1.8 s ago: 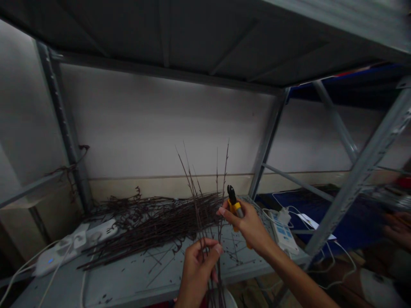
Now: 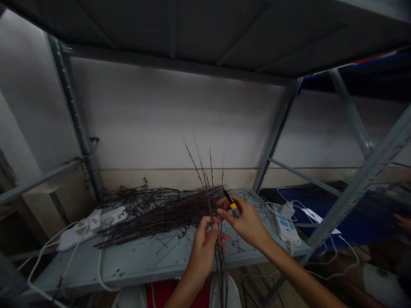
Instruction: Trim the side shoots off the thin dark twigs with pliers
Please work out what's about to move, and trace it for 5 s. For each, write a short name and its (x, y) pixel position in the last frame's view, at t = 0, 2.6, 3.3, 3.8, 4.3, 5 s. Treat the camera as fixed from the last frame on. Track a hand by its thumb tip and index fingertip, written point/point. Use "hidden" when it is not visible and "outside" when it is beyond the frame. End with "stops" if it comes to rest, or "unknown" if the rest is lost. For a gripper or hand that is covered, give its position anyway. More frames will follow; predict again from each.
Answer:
yellow-handled cutting pliers: (233, 206) (243, 251) (238, 251) stops
bunch of thin dark twigs: (215, 222) (226, 237) (223, 253) (219, 246) (219, 237) (216, 225)
left hand: (219, 222)/(221, 221) (189, 263)/(185, 266) (222, 268)/(221, 258) (221, 253)/(224, 244) (222, 238)/(222, 235) (222, 221)/(219, 212)
right hand: (220, 209)/(221, 205) (227, 247)/(228, 243) (223, 254)/(224, 243) (222, 254)/(224, 245) (222, 253)/(224, 247) (221, 253)/(222, 249)

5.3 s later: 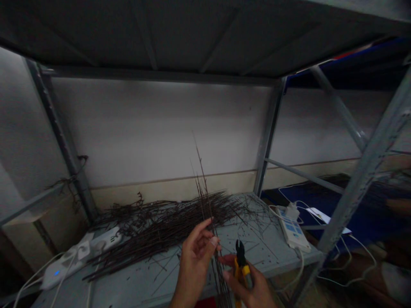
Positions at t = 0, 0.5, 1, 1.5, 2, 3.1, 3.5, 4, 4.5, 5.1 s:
yellow-handled cutting pliers: (243, 269) (242, 231) (239, 225) (241, 210) (235, 198) (245, 197) (240, 200) (245, 172) (248, 170) (237, 189)
bunch of thin dark twigs: (213, 238) (211, 245) (210, 241) (205, 229) (208, 225) (194, 224) (192, 221) (191, 215) (192, 217) (193, 223)
left hand: (216, 238)/(212, 221) (218, 242)/(216, 225) (222, 249)/(225, 234) (215, 242)/(215, 226) (222, 243)/(224, 231) (218, 216)/(219, 214) (215, 218)/(215, 216) (212, 216)/(211, 213) (214, 221)/(210, 215) (222, 222)/(222, 221)
right hand: (226, 269)/(226, 260) (241, 232)/(234, 223) (238, 219)/(231, 215) (221, 209)/(223, 208) (217, 198)/(218, 203) (250, 201)/(241, 192) (246, 198)/(239, 199) (242, 174)/(245, 172) (245, 172)/(251, 171) (221, 188)/(224, 191)

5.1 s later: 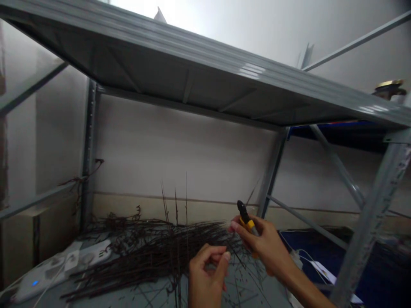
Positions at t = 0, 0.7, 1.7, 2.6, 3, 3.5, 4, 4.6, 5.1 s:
yellow-handled cutting pliers: (248, 223) (265, 234) (267, 236) (254, 235) (259, 227) (251, 226) (247, 227) (236, 228) (219, 222)
bunch of thin dark twigs: (202, 250) (235, 240) (225, 241) (207, 254) (207, 251) (205, 248) (204, 252) (197, 254) (205, 239)
left hand: (231, 254)/(229, 254) (225, 234)/(220, 229) (240, 249)/(235, 251) (226, 256)/(227, 251) (223, 255)/(224, 251) (222, 256)/(221, 251) (221, 260)/(222, 253) (211, 256)/(208, 253) (203, 248)/(199, 237)
right hand: (234, 219)/(234, 223) (244, 229)/(243, 231) (268, 239)/(262, 234) (260, 237)/(258, 239) (249, 225)/(258, 237) (242, 226)/(252, 237) (237, 227)/(247, 237) (222, 226)/(226, 237) (207, 219)/(207, 225)

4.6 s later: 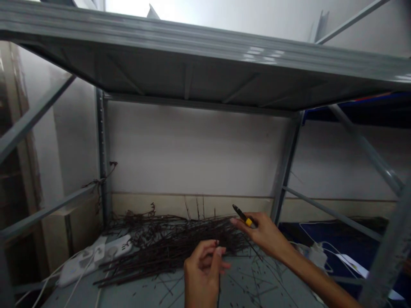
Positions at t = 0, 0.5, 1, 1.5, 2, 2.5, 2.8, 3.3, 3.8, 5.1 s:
yellow-handled cutting pliers: (248, 221) (230, 216) (231, 226) (243, 234) (245, 210) (246, 187) (245, 187) (242, 186) (240, 177) (237, 204)
bunch of thin dark twigs: (209, 246) (216, 232) (218, 206) (212, 207) (209, 209) (215, 211) (216, 211) (215, 212) (213, 210) (206, 240)
left hand: (222, 248)/(220, 246) (213, 241)/(210, 230) (225, 194)/(223, 193) (218, 197)/(217, 200) (218, 198)/(216, 202) (223, 200)/(220, 203) (224, 201)/(221, 204) (224, 202)/(221, 206) (221, 201)/(219, 205) (217, 218)/(213, 214)
right hand: (232, 219)/(239, 230) (218, 213)/(219, 219) (216, 224)/(218, 223) (239, 220)/(233, 239) unknown

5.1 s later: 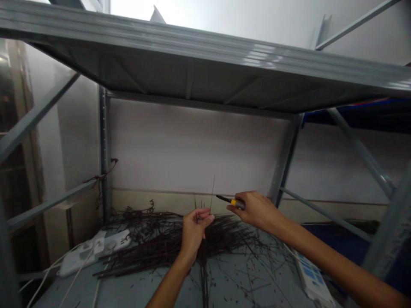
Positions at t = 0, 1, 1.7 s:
yellow-handled cutting pliers: (234, 202) (226, 212) (224, 215)
right hand: (229, 205)/(237, 206) (228, 216)/(230, 212) (226, 216)/(227, 217)

